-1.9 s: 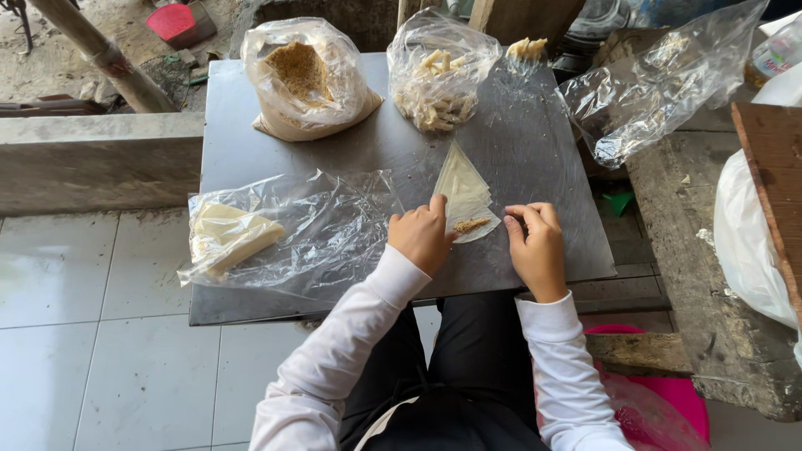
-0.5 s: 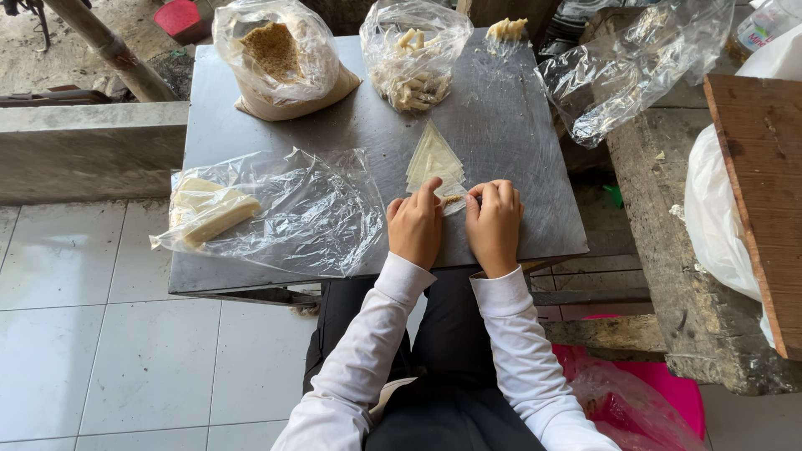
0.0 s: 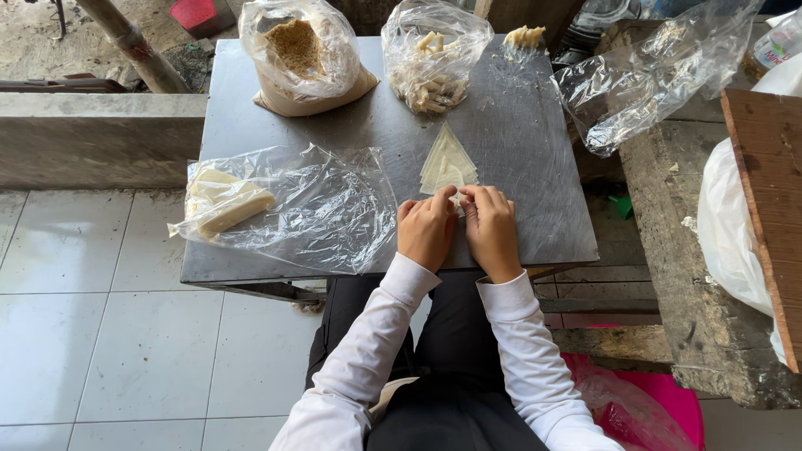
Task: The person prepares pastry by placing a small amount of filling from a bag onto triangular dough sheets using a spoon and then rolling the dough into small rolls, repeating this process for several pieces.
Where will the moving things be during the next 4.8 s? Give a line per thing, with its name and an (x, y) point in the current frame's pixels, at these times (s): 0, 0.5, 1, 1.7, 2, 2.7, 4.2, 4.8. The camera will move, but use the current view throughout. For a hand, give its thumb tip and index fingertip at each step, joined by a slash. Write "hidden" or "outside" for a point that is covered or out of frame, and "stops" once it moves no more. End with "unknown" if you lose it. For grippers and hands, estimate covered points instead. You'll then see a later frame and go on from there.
triangular dough sheet: (456, 198) (456, 198) (454, 194) (454, 211) (456, 209) (455, 204) (455, 211) (454, 214)
left hand: (452, 211)/(452, 190) (451, 205)/(455, 188) (451, 203)/(454, 187) (447, 220)/(446, 196) (449, 220)/(450, 205) (448, 210)/(445, 198) (448, 218)/(442, 204) (449, 218)/(444, 205)
right hand: (464, 199)/(465, 191) (459, 206)/(460, 201) (462, 201)/(461, 199) (456, 224)/(462, 217) stops

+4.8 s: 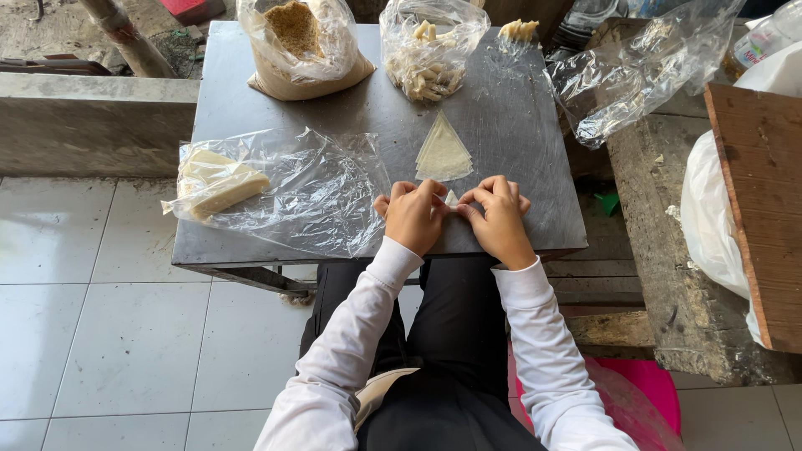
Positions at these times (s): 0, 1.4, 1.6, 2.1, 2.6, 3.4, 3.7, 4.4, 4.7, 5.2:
triangular dough sheet: (451, 203) (461, 48) (431, 10) hidden hidden hidden hidden hidden hidden hidden
small clear plastic spoon: hidden hidden hidden (308, 49) (307, 26) (293, 31) (307, 33) (327, 24) (400, 36) (467, 145)
left hand: (447, 206)/(442, 193) (424, 166)/(425, 134) (423, 177)/(425, 135) (424, 178)/(419, 162) (417, 178)/(423, 174) (425, 177)/(431, 169) (427, 179)/(430, 168) (423, 182)/(419, 173) (417, 175)/(424, 141) (411, 166)/(423, 135)
right hand: (456, 209)/(462, 204) (474, 52)/(475, 51) (440, 12)/(446, 8) (323, 64)/(314, 41) (311, 15)/(311, 14) (298, 22)/(298, 22) (321, 16)/(315, 20) (366, 13)/(356, 14) (448, 35)/(436, 33) (502, 136)/(492, 137)

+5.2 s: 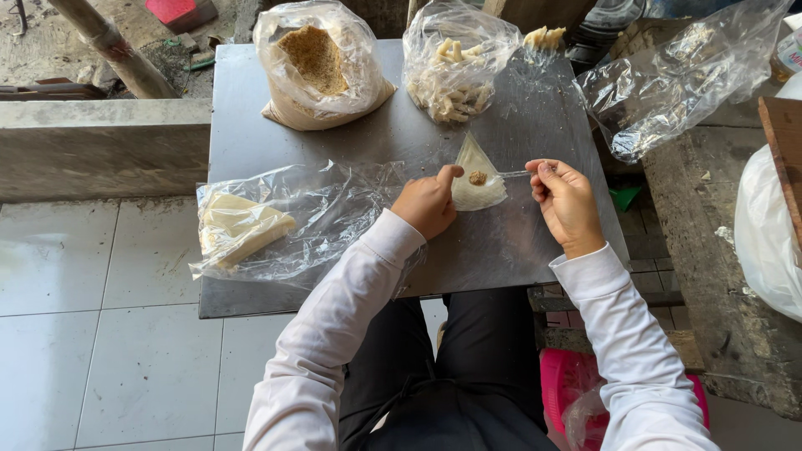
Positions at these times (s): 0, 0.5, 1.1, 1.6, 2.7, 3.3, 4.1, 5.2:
small clear plastic spoon: (504, 175) (501, 185) (513, 186) (476, 93) hidden hidden hidden hidden
left hand: (446, 202)/(458, 168) (453, 202)/(463, 170) (464, 197)/(478, 166) (468, 198)/(482, 168) (476, 210)/(480, 194) (476, 203)/(475, 200) (475, 205)/(477, 196) (475, 192)/(481, 175)
right hand: (543, 166)/(531, 166) (536, 176)/(523, 177) (550, 178)/(539, 179) (529, 90)/(509, 85) (506, 200)/(514, 193) (504, 195)/(511, 194) (493, 189)/(495, 181) (485, 203)/(483, 190)

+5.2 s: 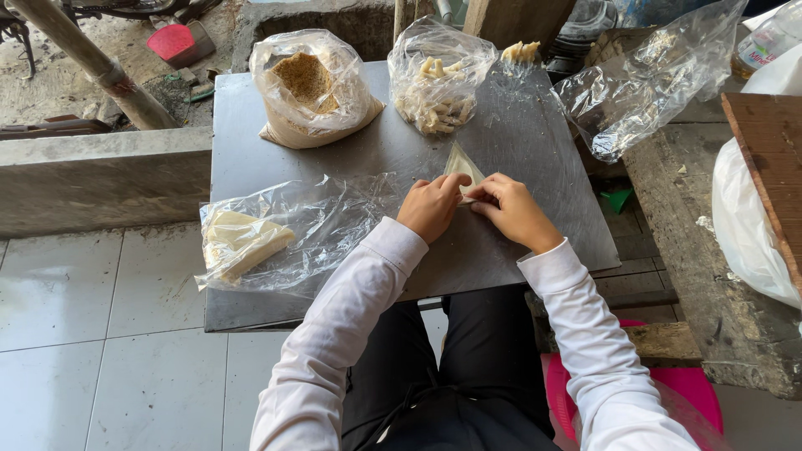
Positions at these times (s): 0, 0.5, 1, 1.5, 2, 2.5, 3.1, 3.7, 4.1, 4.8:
left hand: (462, 196)/(467, 180) (461, 190)/(451, 168) (456, 196)/(458, 179) (465, 191)/(451, 170) (461, 193)/(458, 175) (461, 188)/(450, 173) (452, 188)/(453, 172) (453, 187)/(451, 166) stops
right hand: (473, 207)/(470, 195) (468, 191)/(473, 177) (471, 191)/(470, 187) (467, 190)/(477, 189) (472, 198)/(472, 190) (469, 188)/(475, 186) (470, 186)/(471, 183) (471, 187)/(473, 183) (466, 183)/(470, 178) (466, 183)/(469, 177)

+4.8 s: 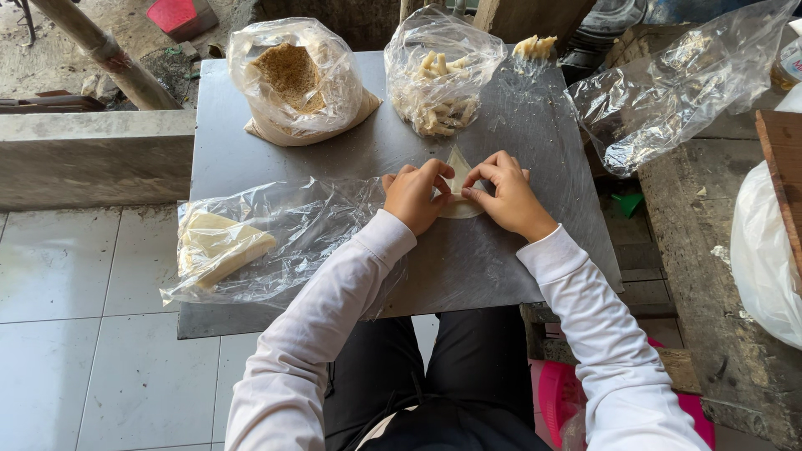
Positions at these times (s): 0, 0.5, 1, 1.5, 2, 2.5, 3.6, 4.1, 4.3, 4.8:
triangular dough sheet: (457, 189) (456, 191) (455, 183) (448, 177) (427, 63) hidden hidden hidden hidden hidden
small clear plastic spoon: hidden hidden hidden hidden hidden (290, 81) (327, 75) (468, 130) (479, 177) (482, 194)
left hand: (451, 198)/(448, 175) (447, 199)/(442, 181) (447, 191)/(445, 167) (443, 177)/(441, 164) (445, 214)/(432, 180) (438, 215)/(439, 207) (447, 206)/(448, 198) (442, 203)/(435, 166) (440, 203)/(431, 166) (436, 201)/(438, 167)
right hand: (464, 195)/(468, 189) (463, 199)/(469, 192) (460, 179)/(470, 172) (454, 183)/(456, 174) (431, 49)/(449, 34) (300, 77)/(300, 71) (361, 57)/(351, 66) (510, 122)/(497, 127) (518, 165)/(505, 170) (512, 182)/(498, 184)

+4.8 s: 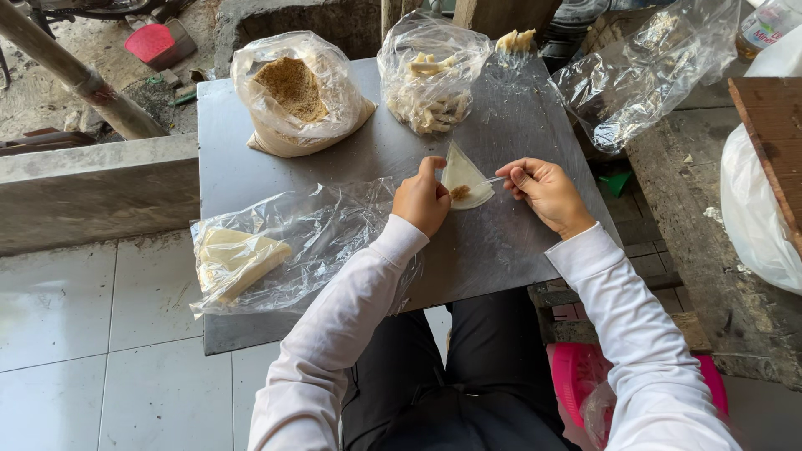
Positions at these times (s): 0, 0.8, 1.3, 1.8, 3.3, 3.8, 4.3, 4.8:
small clear plastic spoon: (485, 184) (368, 79) hidden hidden hidden hidden hidden hidden
left hand: (443, 195)/(442, 162) (457, 193)/(460, 168) (458, 198)/(462, 180) (459, 195)/(464, 177) (457, 183)/(456, 161) (458, 184)/(459, 163) (459, 180)/(447, 163) (462, 181)/(457, 169)
right hand: (513, 170)/(500, 174) (412, 72)/(392, 74) (449, 117)/(444, 98) (487, 195)/(493, 192) (468, 178)/(467, 169) (469, 181)/(472, 175) (465, 179)/(473, 178) (471, 190)/(473, 183)

